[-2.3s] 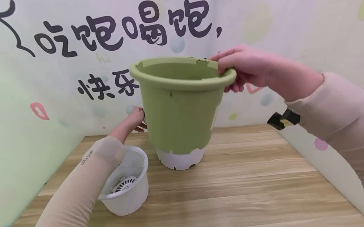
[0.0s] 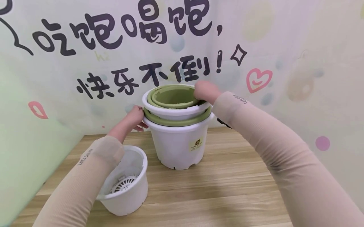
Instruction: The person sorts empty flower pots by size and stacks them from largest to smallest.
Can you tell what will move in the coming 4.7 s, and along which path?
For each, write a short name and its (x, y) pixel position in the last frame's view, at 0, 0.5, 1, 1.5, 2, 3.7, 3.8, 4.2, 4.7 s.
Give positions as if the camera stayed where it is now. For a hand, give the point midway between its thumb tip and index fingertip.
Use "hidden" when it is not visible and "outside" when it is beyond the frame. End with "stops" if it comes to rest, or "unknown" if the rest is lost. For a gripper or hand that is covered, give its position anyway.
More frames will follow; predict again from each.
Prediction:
small white flower pot: (126, 182) (126, 182) (126, 182) (126, 182) (126, 182) (118, 135) (119, 129) (120, 102) (135, 66)
left hand: (141, 108) (142, 110) (143, 110) (143, 111) (115, 144) (93, 109) unknown
right hand: (198, 95) (197, 97) (199, 93) (208, 93) stops

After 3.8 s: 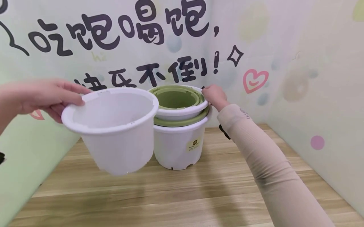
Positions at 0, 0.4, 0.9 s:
small white flower pot: (116, 129) (118, 102) (133, 67)

